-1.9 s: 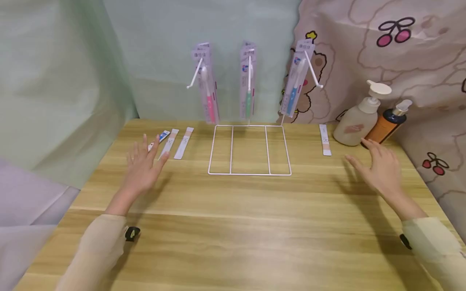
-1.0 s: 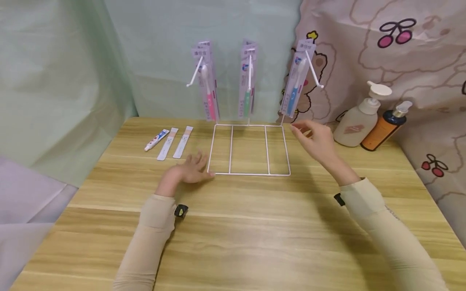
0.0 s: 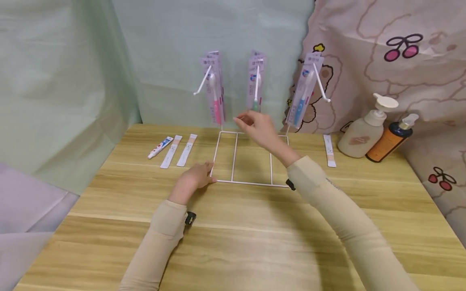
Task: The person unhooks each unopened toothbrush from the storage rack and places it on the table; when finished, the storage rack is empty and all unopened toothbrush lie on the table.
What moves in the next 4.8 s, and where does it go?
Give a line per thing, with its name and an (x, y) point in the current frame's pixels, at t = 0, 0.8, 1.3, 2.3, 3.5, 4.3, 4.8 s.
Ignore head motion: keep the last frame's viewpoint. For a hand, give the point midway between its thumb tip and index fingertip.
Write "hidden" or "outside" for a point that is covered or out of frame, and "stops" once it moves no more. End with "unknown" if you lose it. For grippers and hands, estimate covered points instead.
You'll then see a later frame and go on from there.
packaged pink toothbrush: (214, 91) (214, 91) (215, 96) (224, 108) (218, 140) (247, 222) (239, 240)
right hand: (227, 119) (209, 110) (207, 111) (228, 135) (223, 178) (240, 237) (229, 248)

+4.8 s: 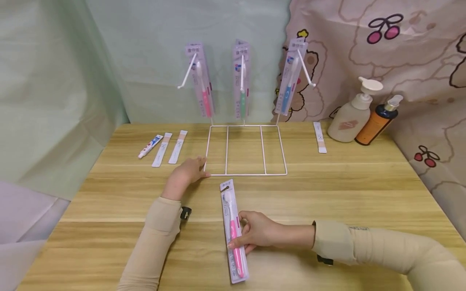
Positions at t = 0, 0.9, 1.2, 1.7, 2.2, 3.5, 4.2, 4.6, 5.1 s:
packaged pink toothbrush: (234, 231) (220, 235) stops
packaged pink toothbrush: (201, 82) (201, 82) (201, 82) (201, 82) (201, 82) (204, 87) (208, 107) (204, 122) (203, 128)
right hand: (223, 240) (214, 246) (220, 247) (222, 185) (212, 123) (204, 111) (216, 132) (212, 150) (208, 158)

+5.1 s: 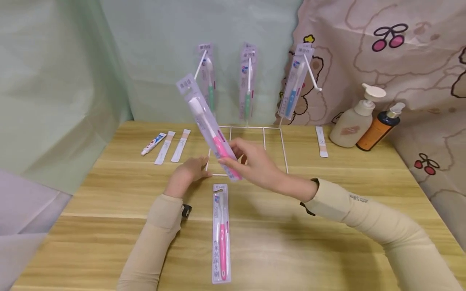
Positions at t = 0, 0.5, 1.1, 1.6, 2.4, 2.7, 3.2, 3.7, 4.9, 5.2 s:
packaged pink toothbrush: (210, 128) (223, 152) (257, 214) (253, 231) (243, 233) stops
right hand: (214, 158) (221, 174) (251, 223) (245, 239) (240, 248) (240, 245) (237, 197) (226, 141) (205, 99) (201, 94)

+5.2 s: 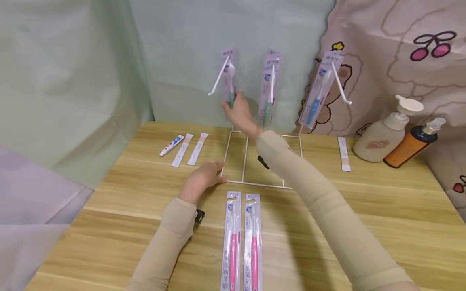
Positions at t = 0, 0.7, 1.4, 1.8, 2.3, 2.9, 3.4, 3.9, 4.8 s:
packaged green toothbrush: (229, 84) (229, 98) (232, 126) (236, 130) (225, 132) (266, 177) (296, 220) (295, 245) (279, 249)
right hand: (220, 99) (226, 124) (239, 157) (245, 165) (239, 168) (260, 207) (289, 237) (288, 259) (274, 273)

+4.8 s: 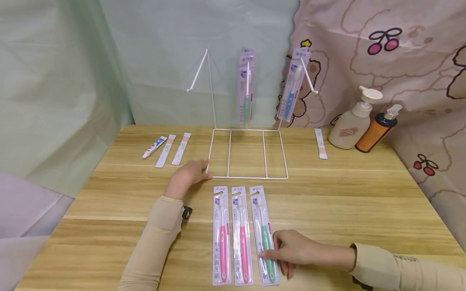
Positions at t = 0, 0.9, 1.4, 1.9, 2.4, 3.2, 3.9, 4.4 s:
packaged green toothbrush: (247, 87) (247, 87) (247, 87) (247, 87) (246, 87) (253, 98) (264, 111) (273, 119)
right hand: (260, 257) (265, 213) (265, 153) (246, 116) (240, 109) (251, 129) (273, 144) (290, 149)

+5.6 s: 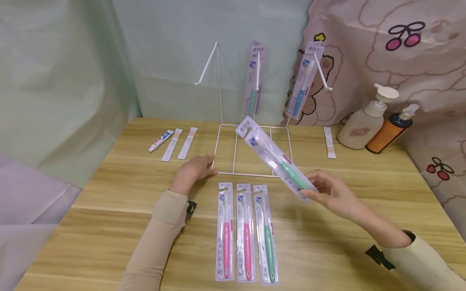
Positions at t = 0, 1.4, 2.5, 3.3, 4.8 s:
packaged green toothbrush: (277, 159) (292, 235) stops
right hand: (295, 189) (296, 262) (293, 263) (291, 154) (244, 106)

